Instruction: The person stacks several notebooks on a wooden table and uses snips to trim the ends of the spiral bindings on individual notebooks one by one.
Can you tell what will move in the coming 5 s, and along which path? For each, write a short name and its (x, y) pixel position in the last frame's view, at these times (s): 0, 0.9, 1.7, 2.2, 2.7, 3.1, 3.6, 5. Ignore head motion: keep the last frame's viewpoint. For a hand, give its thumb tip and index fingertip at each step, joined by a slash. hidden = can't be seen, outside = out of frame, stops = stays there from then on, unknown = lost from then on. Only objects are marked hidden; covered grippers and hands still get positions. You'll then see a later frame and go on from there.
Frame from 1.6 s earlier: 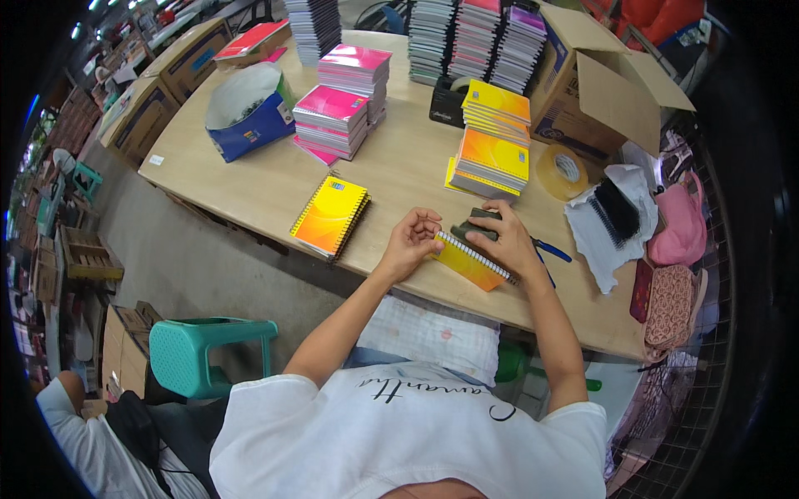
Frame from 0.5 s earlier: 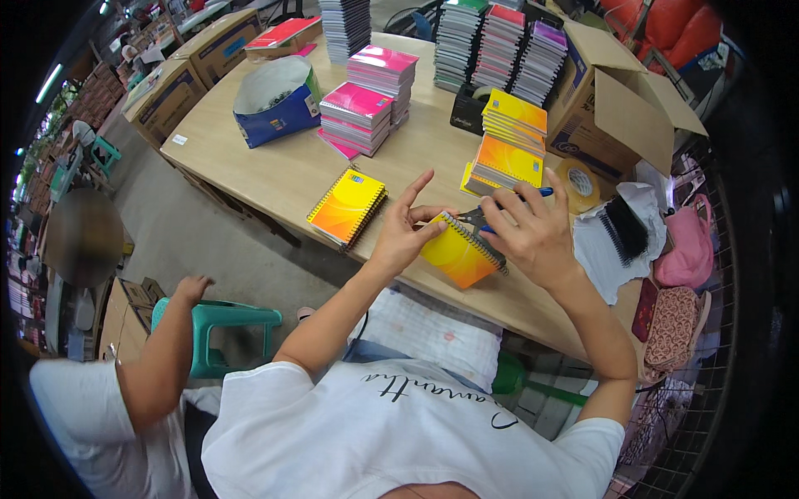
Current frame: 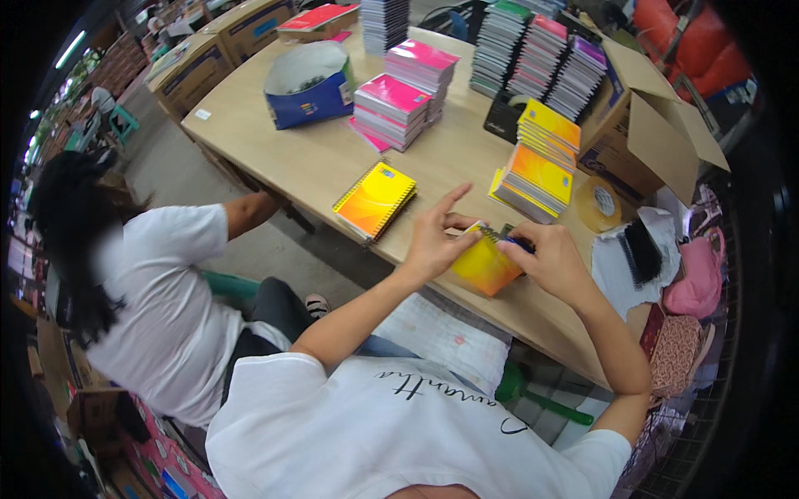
yellow-orange spiral notebook: (487, 262) (376, 191) stops
yellow-orange spiral notebook: (541, 173) (541, 173) (535, 179) (488, 298) (484, 273) (482, 273) (485, 275) (488, 277)
blue-handled snips: (512, 241) (562, 271) (560, 253) stops
dark green rubber pad: (516, 247) (516, 247) (516, 247) (516, 247) (516, 247) (516, 247) (516, 247) (526, 273)
black spiral coil: hidden hidden hidden hidden (537, 285) (534, 293) (526, 292) (523, 306)
left hand: (478, 231)/(468, 183) (376, 235)/(353, 182) (558, 193)/(570, 198) (452, 276)/(492, 258) (479, 266)/(475, 253) (476, 267)/(470, 256) (478, 268)/(471, 255) (491, 280)/(480, 247)
right hand: (506, 250)/(516, 242) (554, 276)/(567, 265) (621, 258)/(632, 258) (628, 260)/(635, 261) (544, 287)/(541, 280) (532, 292)/(530, 285) (514, 290)/(519, 281) (524, 276)/(518, 265)

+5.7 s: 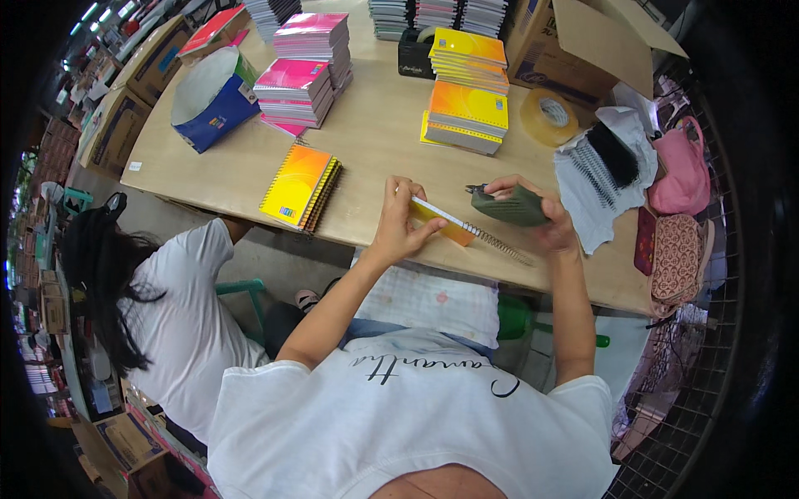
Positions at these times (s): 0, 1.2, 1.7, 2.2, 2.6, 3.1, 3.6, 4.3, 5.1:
yellow-orange spiral notebook: (443, 222) (438, 228) (433, 228) (438, 221) (442, 221) (446, 220) (443, 223) (439, 218) (438, 240)
dark green rubber pad: (511, 206) (456, 212) (452, 207) (480, 198) (472, 202) (459, 207) (452, 201) (439, 186) (447, 193)
black spiral coil: (497, 243) (481, 242) (475, 248) (494, 233) (495, 240) (476, 232) (479, 233) (464, 216) hidden
left hand: (447, 223)/(422, 196) (427, 214)/(421, 198) (416, 202)/(414, 190) (424, 210)/(422, 201) (429, 212)/(425, 200) (434, 211)/(430, 199) (422, 204)/(419, 194) (424, 201)/(410, 171) (437, 213)/(419, 171)
right hand: (545, 207)/(498, 205) (465, 216)/(459, 206) (460, 210)/(458, 207) (517, 190)/(470, 185) (484, 199)/(466, 191) (471, 211)/(463, 207) (458, 204)/(457, 199) (446, 188)/(442, 180) (439, 215)/(457, 208)

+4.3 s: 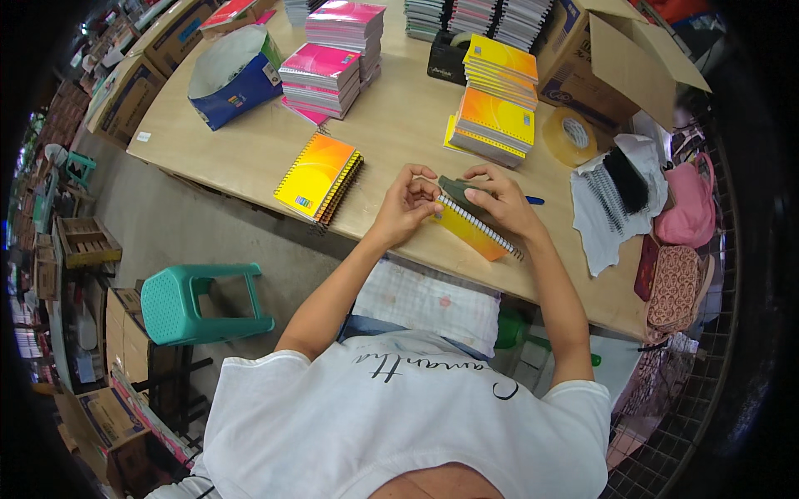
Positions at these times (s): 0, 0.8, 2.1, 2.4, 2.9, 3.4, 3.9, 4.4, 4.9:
yellow-orange spiral notebook: (471, 230) (472, 249) (447, 246) (443, 241) (316, 191) (328, 169) stops
yellow-orange notebook: (497, 116) (497, 116) (497, 116) (497, 116) (497, 116) (497, 116) (492, 124) (505, 187) (449, 230)
blue-handled snips: (532, 201) (532, 201) (485, 188) (500, 210) (541, 213) stops
dark green rubber pad: (463, 195) (475, 204) (475, 204) (475, 204) (475, 204) (456, 179) (453, 185) stops
black spiral coil: (481, 227) hidden (470, 236) (460, 230) (338, 191) (338, 188) stops
black spiral coil: hidden hidden hidden hidden hidden hidden hidden (592, 213) (509, 230)
left hand: (443, 207)/(432, 175) (457, 221)/(444, 177) (436, 208)/(421, 152) (423, 199)/(432, 180) (350, 154)/(360, 145) (460, 136)/(479, 123) (522, 140)/(533, 147) (481, 131)/(533, 100) (438, 222)/(428, 205)
right hand: (468, 197)/(462, 188) (460, 224)/(478, 219) (486, 206)/(482, 179) (497, 216)/(503, 196) (510, 229)/(518, 203) (461, 214)/(454, 186) (597, 204)/(600, 195) (590, 214)/(590, 201) (498, 228)/(496, 219)

